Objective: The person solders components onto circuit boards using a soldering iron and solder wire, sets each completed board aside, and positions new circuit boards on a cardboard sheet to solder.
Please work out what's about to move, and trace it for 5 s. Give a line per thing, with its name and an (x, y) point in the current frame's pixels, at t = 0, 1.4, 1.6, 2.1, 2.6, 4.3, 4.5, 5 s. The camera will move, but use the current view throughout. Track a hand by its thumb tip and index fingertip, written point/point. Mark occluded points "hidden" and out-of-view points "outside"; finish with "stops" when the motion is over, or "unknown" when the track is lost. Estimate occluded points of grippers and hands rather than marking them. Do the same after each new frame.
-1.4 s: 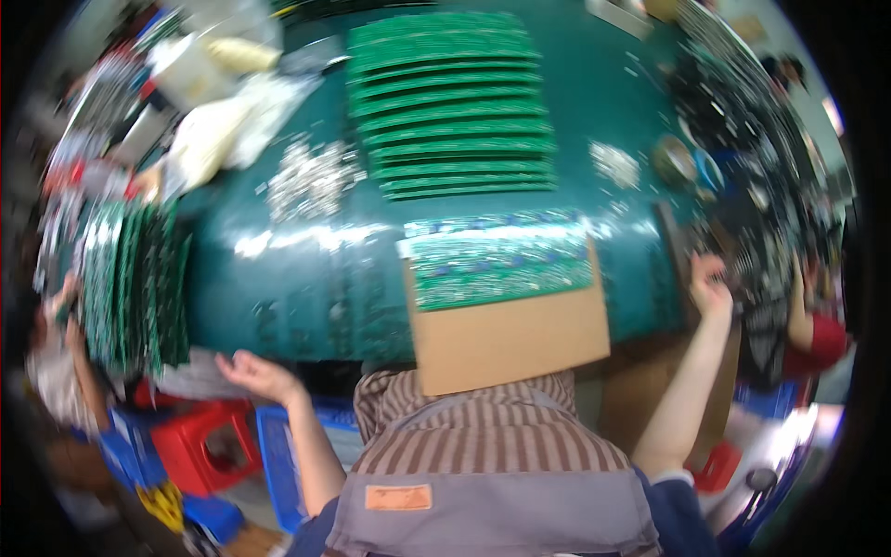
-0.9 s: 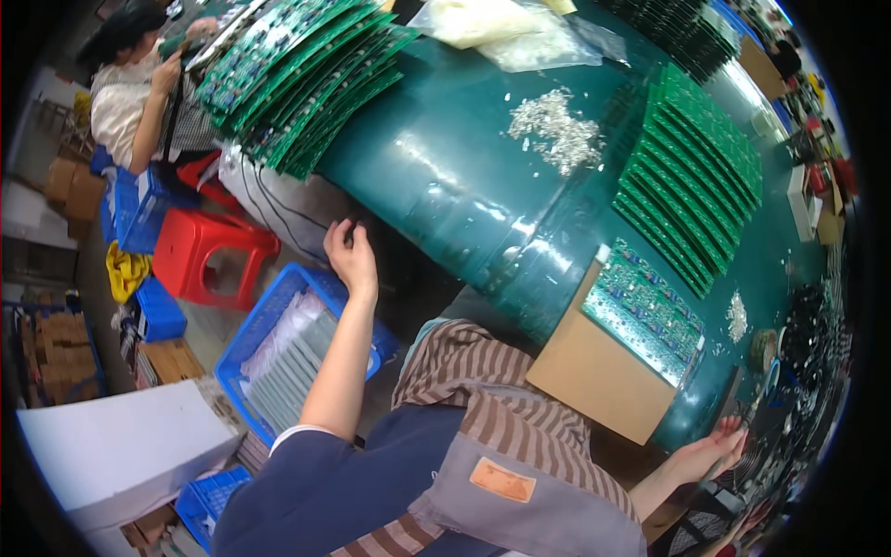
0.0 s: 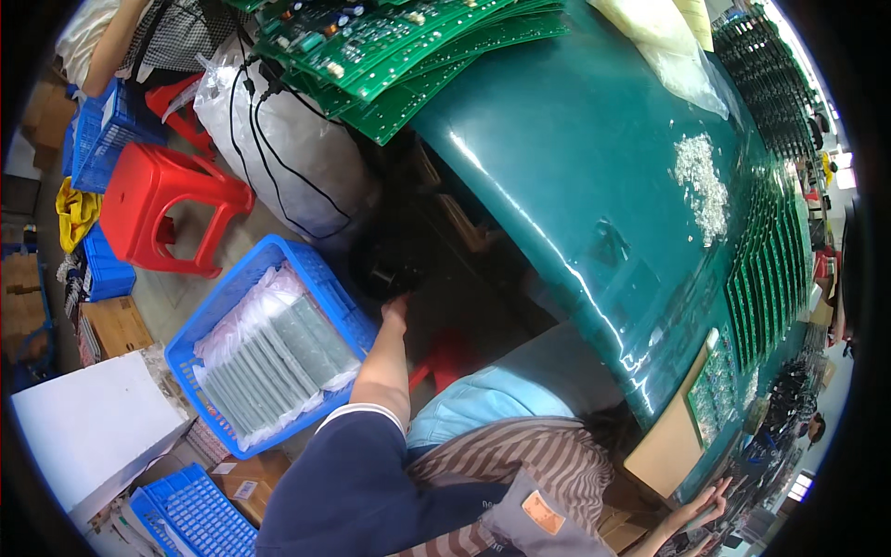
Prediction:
soldering iron: hidden (722, 553) outside (703, 535) (711, 500) (701, 478) stops
solder wire: hidden hidden outside (621, 481) (668, 492) (720, 417) stops
right hand: (715, 490)/(718, 491) outside outside (673, 526)/(688, 537) (678, 502)/(698, 511) (700, 486)/(705, 475) stops

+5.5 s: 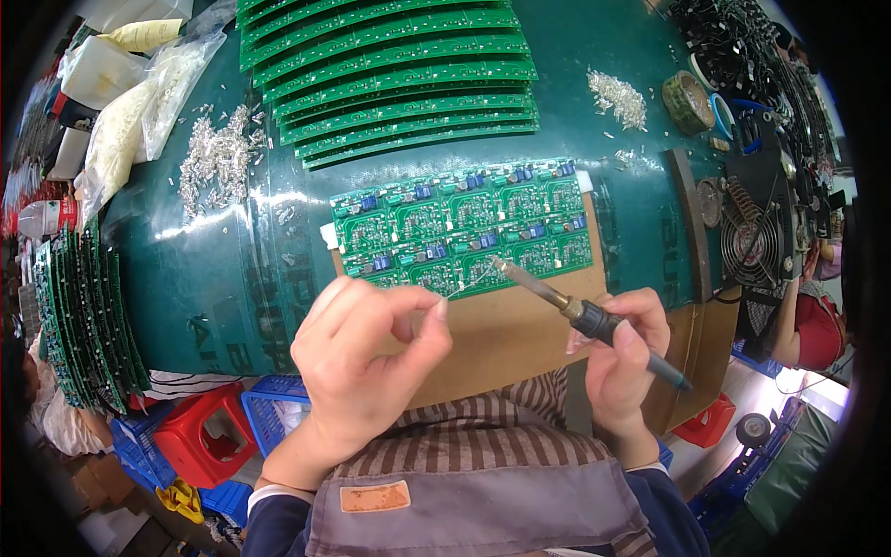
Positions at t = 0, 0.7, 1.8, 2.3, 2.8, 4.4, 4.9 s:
right hand: (616, 329)/(605, 305) (610, 333)/(603, 307) (604, 336)/(595, 308) (601, 337)/(593, 309) stops

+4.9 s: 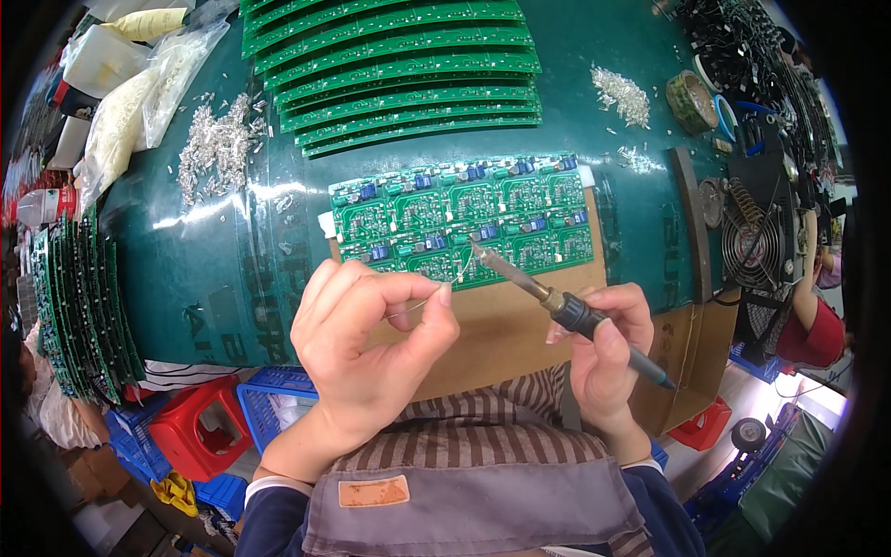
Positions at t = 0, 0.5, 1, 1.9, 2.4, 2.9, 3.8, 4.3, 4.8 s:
soldering iron: (579, 316) (575, 319) (575, 323) (669, 272) (640, 328) (634, 329) (656, 318) (735, 177) (718, 151)
solder wire: (455, 280) (455, 279) (458, 271) (532, 266) (563, 263) (565, 266) hidden hidden (557, 281)
left hand: (431, 293)/(428, 296) (432, 290)/(429, 294) (436, 284)/(433, 280) (511, 286)/(530, 270) (533, 278)/(542, 275) (536, 277)/(551, 272) (539, 289)/(552, 278) (529, 296)/(539, 283) (526, 295)/(542, 282)
right hand: (596, 329)/(588, 296) (596, 329)/(585, 297) (595, 332)/(588, 301) (666, 262)/(676, 245) (637, 337)/(649, 313) (630, 336)/(643, 313) (655, 322)/(666, 300) (727, 135)/(726, 134) (700, 137)/(716, 127)

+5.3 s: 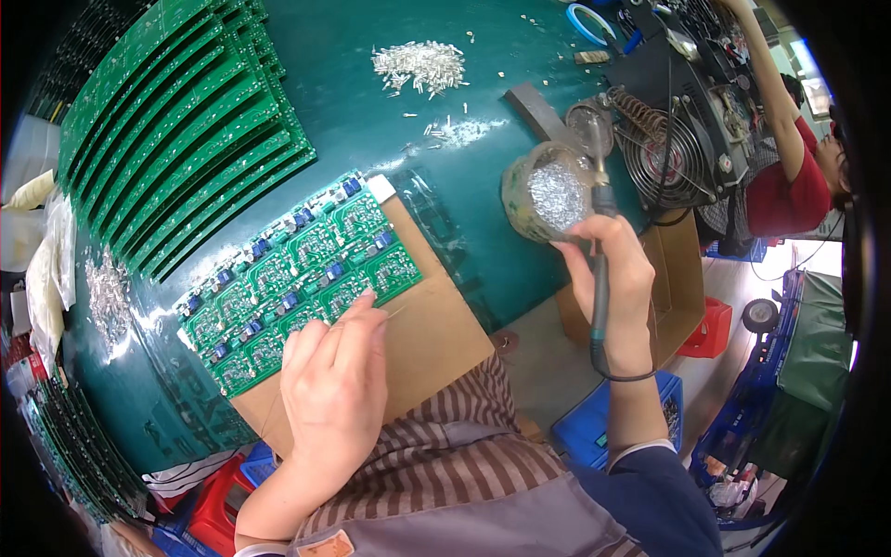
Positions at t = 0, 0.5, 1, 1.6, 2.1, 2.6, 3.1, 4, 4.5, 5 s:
soldering iron: (601, 237) (654, 169) (633, 99) (601, 54) (571, 96) (556, 98) (658, 234) (659, 265) (655, 279) (658, 265)
long dark metal bar: (543, 121) (543, 121) (543, 121) (543, 121) (543, 121) (543, 121) (608, 161) (619, 173) (608, 182) (614, 162)
soldering iron stand with coil: (601, 124) (601, 124) (601, 124) (552, 65) (540, 52) (539, 51) (547, 57) stops
left hand: (374, 330)/(373, 321) (370, 326)/(370, 321) (372, 330)/(371, 322) (371, 328)/(372, 318) (370, 327)/(373, 323) (371, 328)/(370, 323) (369, 330)/(370, 327) (359, 328)/(361, 322) (355, 323)/(359, 315) (353, 322)/(357, 317)
right hand: (564, 242)/(579, 228) (611, 198)/(634, 160) (640, 101)/(618, 78) (587, 47)/(581, 24) (544, 125)/(559, 86) (533, 117)/(537, 86) (610, 223)/(642, 230) (634, 236)/(651, 259) (634, 241)/(657, 263) (632, 216)/(664, 244)

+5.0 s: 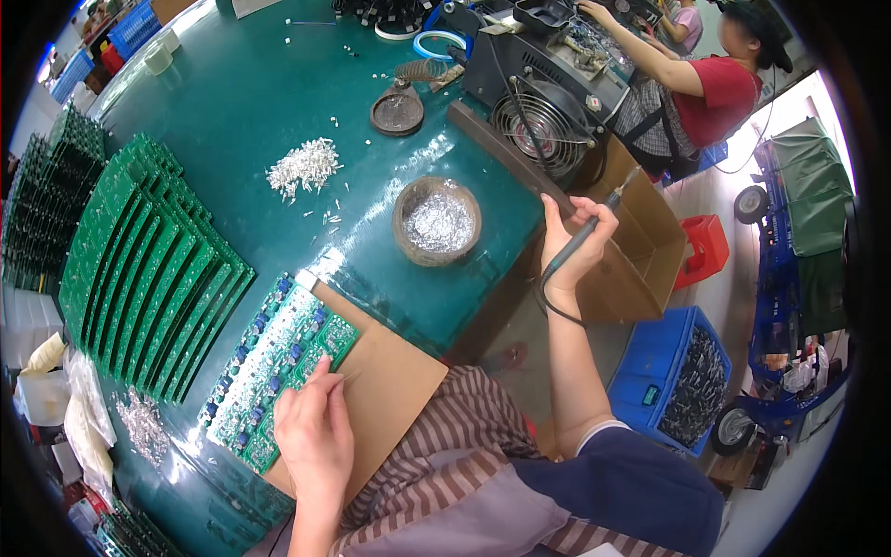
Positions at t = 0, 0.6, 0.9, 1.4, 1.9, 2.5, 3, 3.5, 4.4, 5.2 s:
soldering iron: (589, 227) (541, 116) (443, 74) (455, 149) (476, 179) (423, 384) (416, 381) (420, 384) (381, 427) (354, 458)
solder wire: (354, 376) (354, 378) (358, 374) (354, 375) (344, 377) (331, 379) (329, 379) (328, 379) (308, 409) (292, 433)
tape-wrapped cup of solder scraps: (437, 221) (437, 221) (437, 221) (437, 221) (458, 201) (448, 209) stops
long dark metal bar: (511, 157) (489, 148) stops
soldering iron stand with coil: (404, 103) (404, 103) (405, 104) (426, 133) stops
left hand: (330, 387)/(332, 382) (335, 388)/(336, 383) (339, 387)/(339, 384) (338, 387)/(337, 383) (317, 403)/(312, 394) (327, 405)/(319, 399) (326, 402)/(316, 395) (322, 402)/(318, 392) (300, 429)/(296, 421) (291, 452)/(283, 442)
right hand: (545, 197)/(585, 206) (491, 118)/(509, 94) (440, 81)/(422, 58) (440, 204)/(440, 155) (486, 224)/(464, 183) (417, 387)/(411, 358) (412, 391)/(407, 363) (422, 390)/(414, 366) (386, 432)/(373, 416) (359, 462)/(345, 449)

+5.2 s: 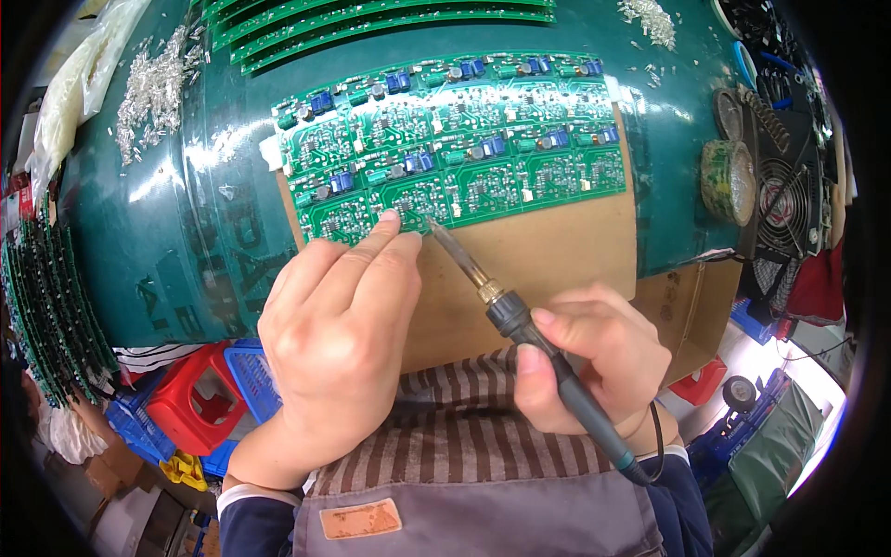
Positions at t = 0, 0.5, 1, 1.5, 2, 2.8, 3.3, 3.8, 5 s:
soldering iron: (529, 337) (730, 278) (497, 366) (464, 353) (461, 353) (457, 267) (447, 268) (537, 252) (603, 234)
solder wire: (425, 233) (390, 247) (357, 262) (353, 251) (355, 251) (329, 178) (338, 171) (403, 164) (475, 146)
left hand: (388, 257)/(404, 238) (321, 255)/(331, 232) (332, 284)/(332, 264) (328, 275)/(332, 266) (332, 276)/(336, 258) (302, 204)/(300, 186) (304, 207)/(311, 184) (366, 201)/(373, 173) (431, 183)/(450, 147)
right hand: (518, 343)/(540, 320) (738, 268)/(742, 265) (490, 368)/(505, 346) (459, 352)/(466, 326) (457, 352)/(464, 326) (445, 275)/(462, 233) (443, 274)/(450, 235) (526, 254)/(542, 217) (591, 245)/(609, 207)

